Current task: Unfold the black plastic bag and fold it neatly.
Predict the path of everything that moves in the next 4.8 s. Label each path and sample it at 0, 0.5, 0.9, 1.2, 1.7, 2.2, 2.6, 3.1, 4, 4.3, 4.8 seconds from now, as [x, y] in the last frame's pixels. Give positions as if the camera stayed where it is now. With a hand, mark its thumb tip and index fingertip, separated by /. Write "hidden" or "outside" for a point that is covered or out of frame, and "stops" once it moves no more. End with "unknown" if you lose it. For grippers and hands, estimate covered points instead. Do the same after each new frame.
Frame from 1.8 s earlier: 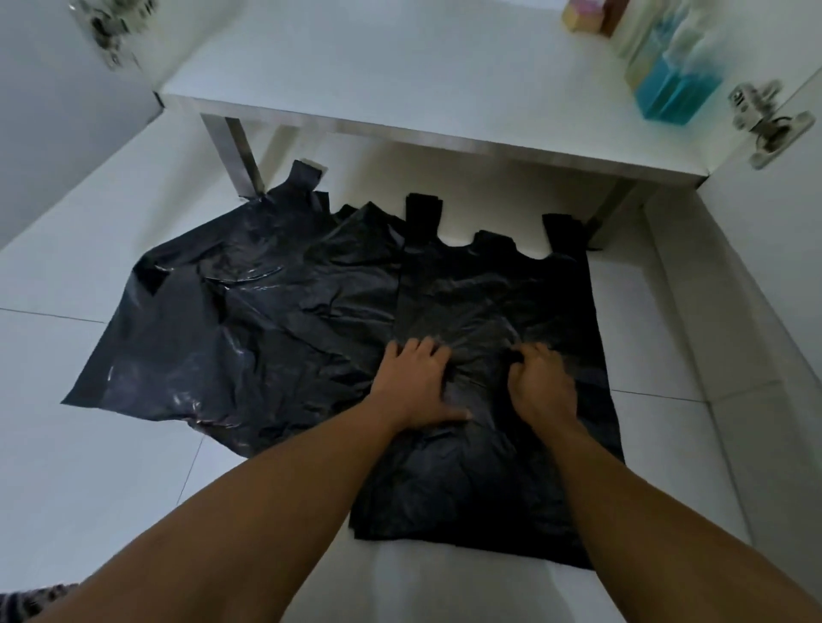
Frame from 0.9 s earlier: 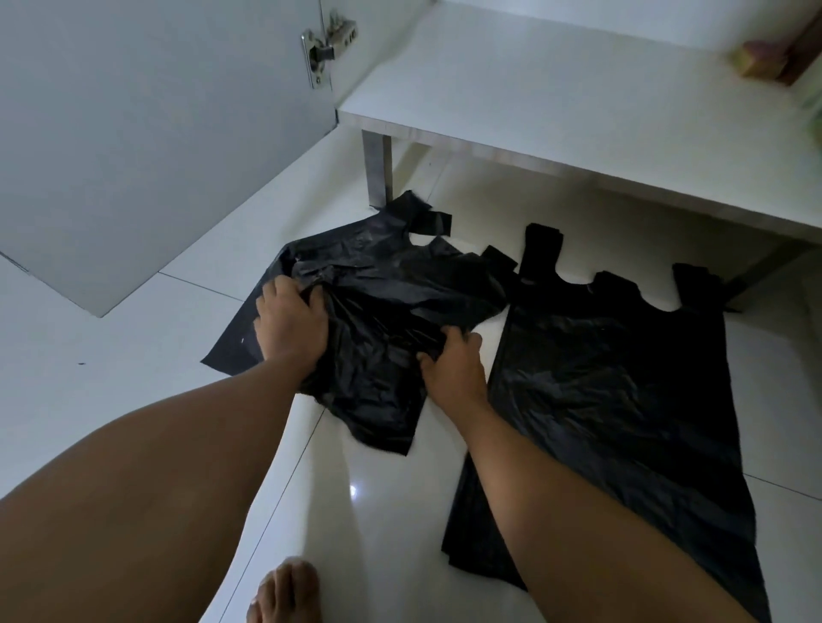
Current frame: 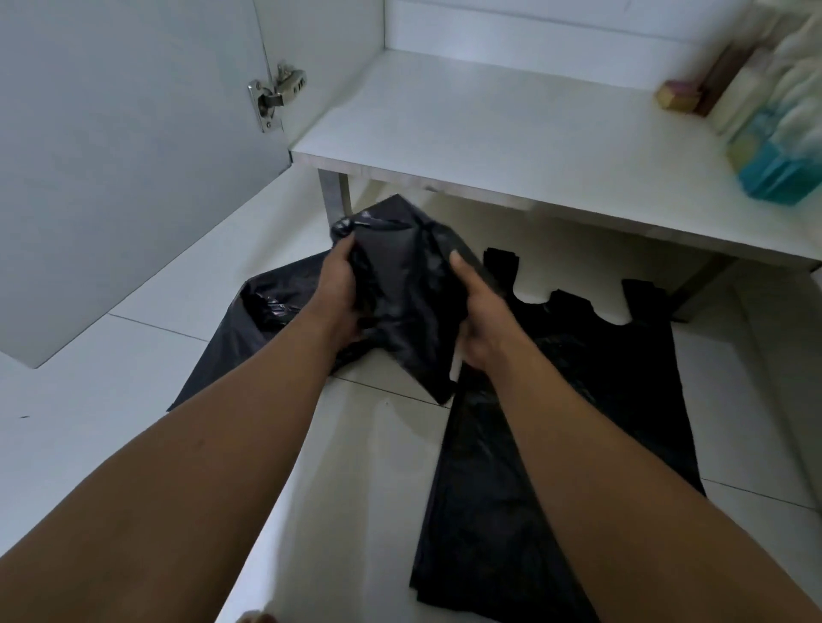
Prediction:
black plastic bag: [405, 293] [562, 368] [564, 416] [571, 425] [572, 455] [567, 453] [569, 454] [567, 450] [565, 448] [565, 448] [566, 435]
left hand: [362, 232]/[397, 246] [518, 321]/[502, 361] [490, 396]/[466, 410] [490, 425]/[462, 427] [505, 447]/[458, 403] [545, 582]/[536, 450] [558, 574]/[535, 457] [542, 603]/[527, 460] [547, 478]/[532, 416] [546, 476]/[536, 405] [547, 473]/[535, 403]
right hand: [436, 250]/[426, 271] [662, 369]/[668, 390] [666, 447]/[682, 419] [668, 463]/[700, 448] [666, 507]/[711, 477] [601, 506]/[623, 474] [593, 492]/[615, 484] [691, 554]/[702, 553] [558, 407]/[561, 397] [554, 320]/[556, 309] [499, 282]/[515, 281]

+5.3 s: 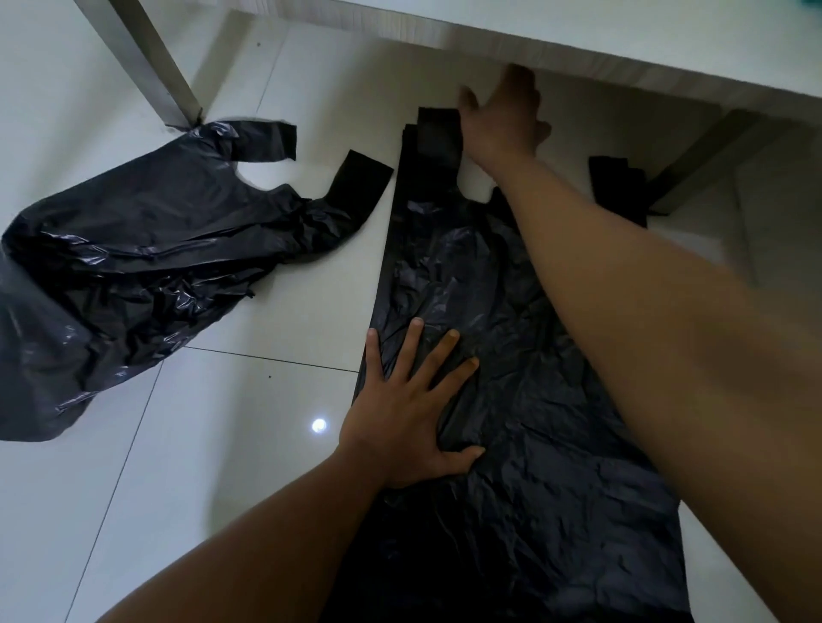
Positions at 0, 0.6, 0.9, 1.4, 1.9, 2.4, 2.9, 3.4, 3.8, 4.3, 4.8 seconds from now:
glossy black plastic bag: [154, 263] [154, 263] [154, 263] [154, 263] [154, 263] [150, 248] [185, 283] [266, 275] [500, 272] [520, 369] [514, 408]
left hand: [482, 447]/[470, 353] [483, 449]/[469, 355] [483, 448]/[469, 355] [485, 451]/[471, 354] [458, 445]/[442, 360] [181, 327]/[138, 293] [148, 312]/[165, 351] [136, 263]/[152, 289] [292, 136]/[295, 166] [403, 345]/[380, 307] [460, 406]/[438, 348]
right hand: [464, 89]/[501, 68] [446, 217]/[439, 187] [583, 260]/[583, 256] [561, 320]/[561, 314] [518, 379]/[543, 350] [272, 298]/[288, 285] [192, 273]/[204, 274] [337, 168]/[318, 168] [806, 219]/[790, 196] [659, 422]/[686, 454] [615, 486]/[695, 438]

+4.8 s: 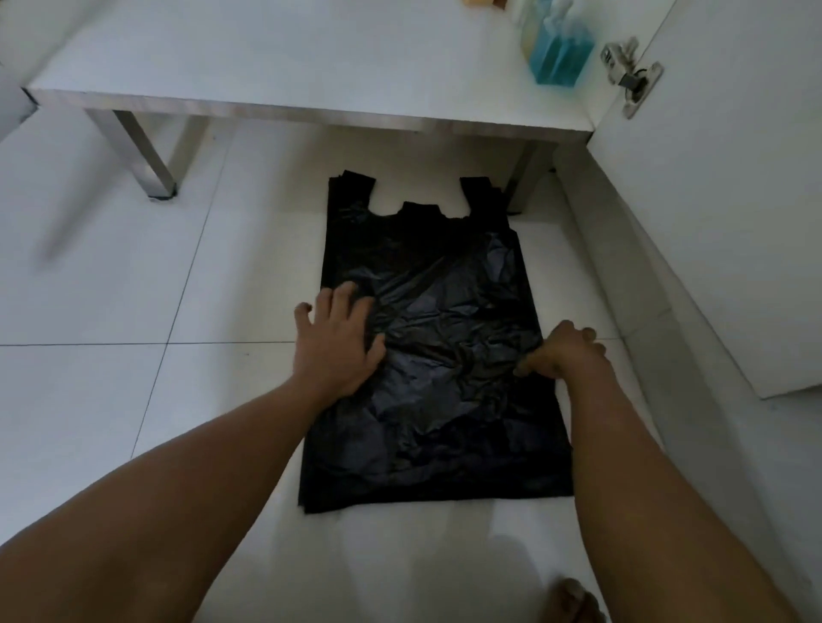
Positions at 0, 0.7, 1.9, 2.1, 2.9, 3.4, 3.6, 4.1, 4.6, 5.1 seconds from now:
left hand: [385, 335]/[366, 302] [428, 474]/[417, 371] [403, 366]/[385, 332] [409, 378]/[389, 320] stops
right hand: [500, 374]/[552, 340] [458, 360]/[482, 345] [417, 346]/[420, 335] [513, 309]/[528, 301] [400, 254]/[393, 237] [439, 295]/[442, 286] [469, 248]/[475, 236] [367, 250]/[359, 246] [452, 206]/[463, 198] [499, 248]/[497, 243]

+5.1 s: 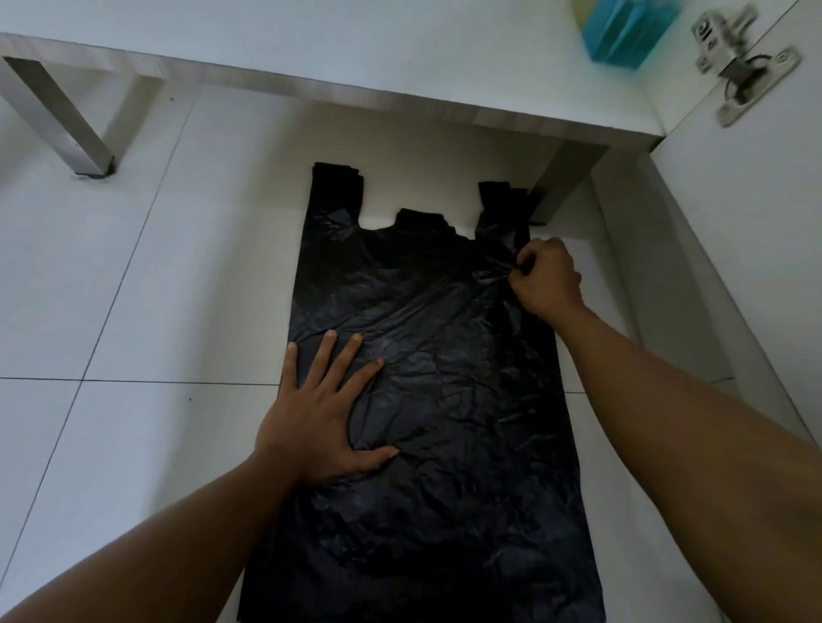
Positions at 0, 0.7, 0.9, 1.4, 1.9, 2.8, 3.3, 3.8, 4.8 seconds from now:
right hand: [517, 273]/[516, 267] [519, 271]/[515, 263] [508, 260]/[525, 251] [530, 191]/[538, 169] [512, 191]/[529, 203] [539, 194]/[534, 169] [486, 202]/[489, 213] [391, 324]/[392, 308] [431, 289]/[437, 272]

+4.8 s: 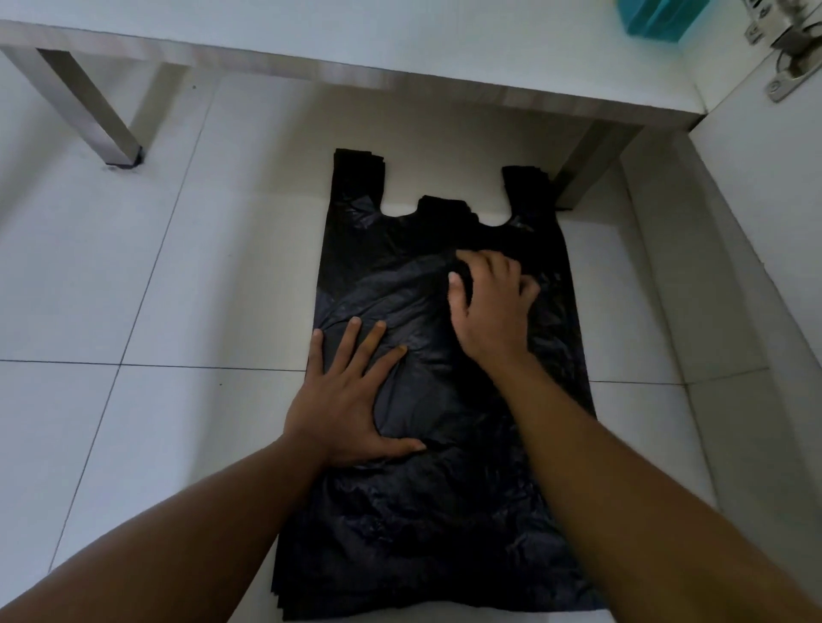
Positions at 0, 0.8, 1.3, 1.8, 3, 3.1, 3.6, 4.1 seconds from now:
glossy black plastic bag: [443, 398] [443, 398] [443, 398] [445, 390] [383, 382] [377, 380] [377, 380] [372, 372]
stack of black plastic bags: hidden hidden [446, 405] [445, 398] [383, 389] [378, 386] [378, 386] [372, 378]
left hand: [422, 443]/[400, 344] [411, 413]/[404, 339] [372, 373]/[306, 334] [341, 339]/[314, 337] [247, 329]/[188, 326] [250, 302]/[194, 283] [266, 183]/[252, 137] [264, 179]/[266, 176]
right hand: [455, 277]/[460, 260] [560, 387]/[589, 392] [549, 387]/[584, 393] [560, 382]/[562, 402] [483, 361]/[510, 353] [485, 324]/[503, 315] [452, 186]/[461, 147] [452, 190]/[462, 190]

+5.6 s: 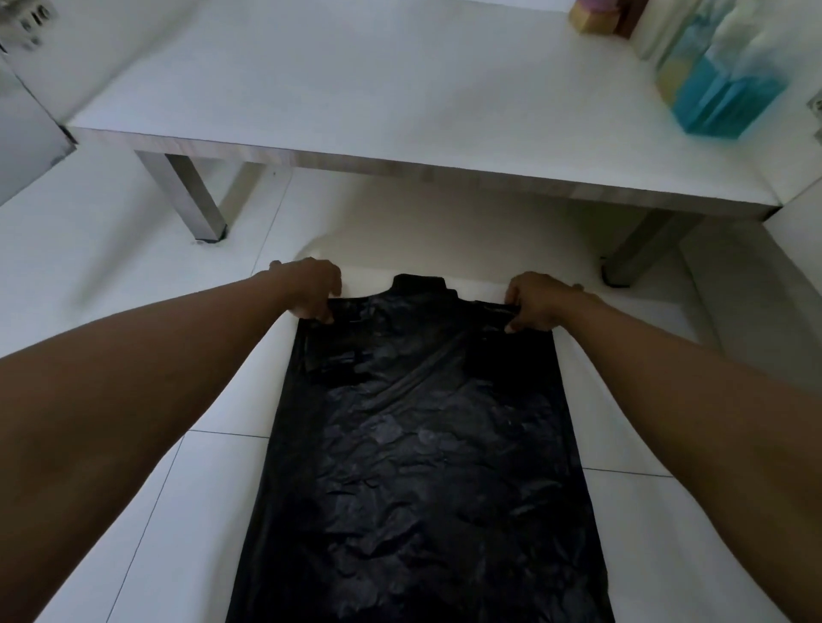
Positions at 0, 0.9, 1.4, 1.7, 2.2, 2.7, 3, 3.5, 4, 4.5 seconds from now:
glossy black plastic bag: [424, 456] [424, 482] [422, 496] [421, 503] [414, 511] [414, 511] [414, 511] [414, 511] [414, 511] [423, 504]
stack of black plastic bags: [424, 462] [424, 489] [421, 500] [421, 511] [414, 519] [414, 519] [414, 519] [414, 519] [414, 519] [422, 512]
left hand: [334, 319]/[337, 286] [311, 338]/[298, 328] [291, 434]/[291, 425] [339, 465]/[293, 433] [394, 416]/[382, 356] [393, 417]/[382, 357] [388, 421]/[378, 355] [388, 422]/[378, 358] [390, 420]/[379, 355] [349, 367]/[357, 320]
right hand: [501, 335]/[509, 312] [555, 361]/[562, 352] [541, 466]/[541, 453] [512, 466]/[539, 452] [399, 400]/[401, 358] [399, 400]/[404, 359] [399, 399]/[404, 358] [403, 384]/[406, 347] [526, 384]/[548, 347] [526, 372]/[501, 340]

